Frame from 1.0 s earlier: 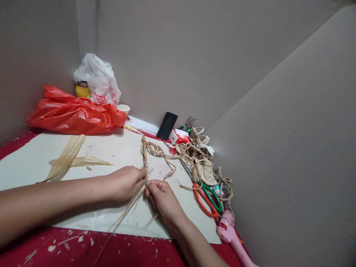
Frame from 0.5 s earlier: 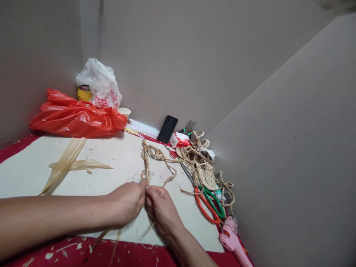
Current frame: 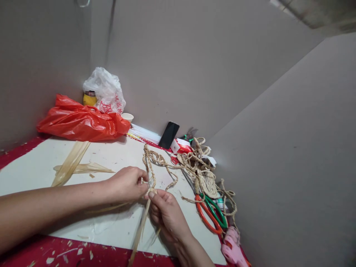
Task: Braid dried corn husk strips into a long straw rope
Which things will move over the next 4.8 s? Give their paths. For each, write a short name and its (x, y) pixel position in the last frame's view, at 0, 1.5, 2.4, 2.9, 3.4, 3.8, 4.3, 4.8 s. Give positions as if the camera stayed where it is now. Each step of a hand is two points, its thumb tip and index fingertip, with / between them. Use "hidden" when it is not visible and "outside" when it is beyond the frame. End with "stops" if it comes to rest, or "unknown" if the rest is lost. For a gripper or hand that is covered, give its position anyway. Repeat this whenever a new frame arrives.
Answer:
left hand: (147, 191)/(148, 191) (151, 197)/(144, 203) (152, 200)/(148, 204) (157, 199)/(151, 207) (146, 208)/(147, 214) (147, 216)/(150, 218) (150, 198)/(148, 207) (149, 202)/(142, 210)
right hand: (149, 192)/(152, 202) (151, 201)/(150, 210) (141, 219)/(144, 234) (150, 193)/(148, 210) (145, 194)/(148, 212) (144, 198)/(149, 213) (150, 197)/(149, 208) (148, 203)/(146, 213)

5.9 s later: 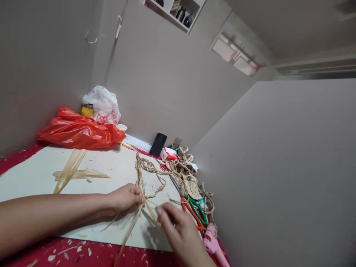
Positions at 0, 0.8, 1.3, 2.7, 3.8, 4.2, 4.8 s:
left hand: (147, 203)/(141, 206) (141, 200)/(135, 205) (129, 230)/(133, 226) (143, 201)/(138, 209) (151, 202)/(146, 209) (140, 201)/(138, 211) (130, 252)/(129, 252)
right hand: (153, 213)/(152, 221) (142, 197)/(149, 208) (140, 198)/(143, 211) (145, 203)/(145, 215) (146, 196)/(143, 210) (143, 198)/(147, 214) (142, 201)/(141, 212)

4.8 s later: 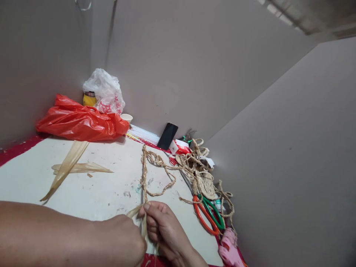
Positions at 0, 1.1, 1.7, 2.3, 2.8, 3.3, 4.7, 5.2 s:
long wide corn husk strip: (67, 166) (67, 166) (66, 167) (184, 184) (142, 230) (132, 232) (137, 233) (150, 228)
narrow corn husk strip: hidden hidden hidden hidden hidden hidden (315, 261) (220, 240)
left hand: (129, 262)/(128, 264) (142, 205)/(140, 211) unknown
right hand: (145, 203)/(144, 215) (158, 210)/(153, 212) (75, 151)/(80, 155) (165, 151)/(164, 149) (139, 225)/(147, 228) (144, 210)/(147, 220) outside (143, 240)/(150, 248)

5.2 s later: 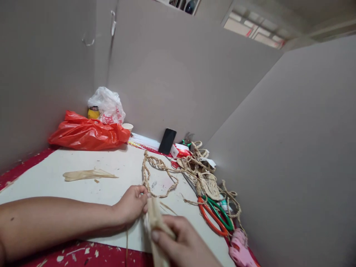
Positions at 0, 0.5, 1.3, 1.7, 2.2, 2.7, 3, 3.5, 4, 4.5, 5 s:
braided corn husk rope: (145, 174) (146, 173) (148, 173) (149, 173) (148, 172) (146, 174) (144, 174) (142, 172) (145, 174) (148, 183) (147, 178)
long wide corn husk strip: (157, 234) (51, 174) stops
narrow corn husk strip: (216, 225) (142, 213) (157, 224) (163, 225) (147, 232) (141, 241) (137, 240) (141, 225) (145, 239) (144, 266) (124, 258)
right hand: (149, 232)/(155, 241) (131, 156)/(131, 161) (158, 204)/(159, 207) (161, 209)/(161, 214) (157, 212)/(156, 207) (156, 211)/(157, 217) (147, 211)/(152, 222) (148, 205)/(148, 215) (144, 212)/(150, 220) (149, 219)/(155, 226) (146, 220)/(149, 226)

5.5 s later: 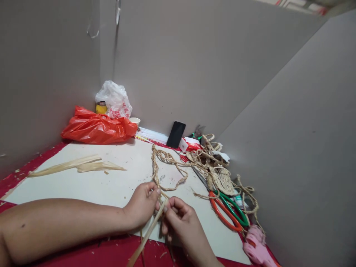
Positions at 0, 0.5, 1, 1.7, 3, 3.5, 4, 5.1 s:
braided corn husk rope: (155, 167) (154, 170) (154, 171) (151, 170) (151, 170) (150, 171) (151, 174) (154, 170)
narrow corn husk strip: (148, 234) (156, 238) (157, 244) (147, 244) hidden (168, 225) (177, 222) (168, 225)
thin corn husk sliver: hidden hidden hidden hidden (191, 242) (161, 233) (96, 179) (96, 179)
right hand: (161, 203)/(164, 213) (157, 211)/(158, 208) (156, 211)/(162, 217) (149, 211)/(155, 219) unknown

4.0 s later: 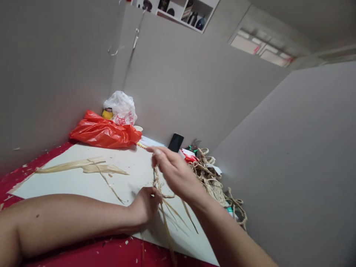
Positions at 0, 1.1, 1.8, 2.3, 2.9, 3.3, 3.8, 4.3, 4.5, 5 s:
braided corn husk rope: (156, 178) (159, 175) stops
narrow corn husk strip: (189, 215) (171, 227) (184, 244) (180, 240) (141, 236) (141, 233) (131, 231) hidden hidden hidden
left hand: (163, 196)/(161, 202) (167, 194)/(163, 204) (168, 200)/(165, 204) (169, 199)/(168, 206) (167, 197)/(167, 200) (171, 198)/(167, 198) (167, 199)/(167, 198) (166, 200)/(168, 201) (164, 200)/(168, 206) (165, 208)/(167, 210)
right hand: (153, 150)/(143, 157) (168, 200)/(167, 205) (168, 198)/(168, 209) (166, 198)/(164, 208) (166, 201)/(165, 213) (166, 192)/(168, 206) (167, 196)/(170, 210) (167, 198)/(165, 206) (166, 196)/(166, 206) (165, 199)/(169, 210)

